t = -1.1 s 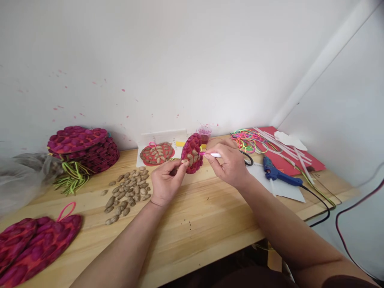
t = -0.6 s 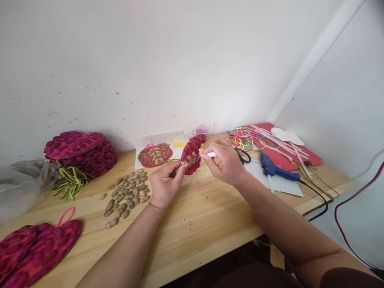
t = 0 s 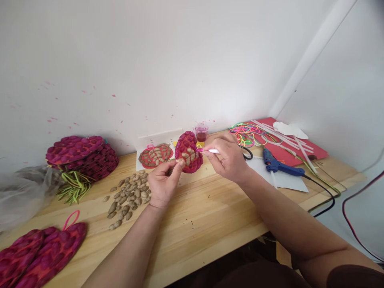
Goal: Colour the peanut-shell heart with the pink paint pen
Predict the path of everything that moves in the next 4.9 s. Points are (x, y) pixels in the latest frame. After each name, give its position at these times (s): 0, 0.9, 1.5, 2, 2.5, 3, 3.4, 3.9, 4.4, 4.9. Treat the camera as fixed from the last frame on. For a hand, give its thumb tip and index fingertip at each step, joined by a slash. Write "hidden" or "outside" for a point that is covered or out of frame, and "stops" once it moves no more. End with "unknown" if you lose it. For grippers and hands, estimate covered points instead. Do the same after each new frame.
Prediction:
pink and white paint pen: (209, 151) (210, 150) (212, 151) (210, 150) (207, 154) (217, 121) (204, 122) (203, 123) (205, 121) (212, 143)
right hand: (204, 151)/(206, 154) (207, 151)/(208, 153) (209, 150)/(211, 153) (207, 151)/(208, 154) (204, 156)/(205, 157) (214, 120)/(216, 122) (201, 122)/(203, 123) (200, 123)/(203, 124) (201, 121)/(203, 123) (210, 138)/(213, 141)

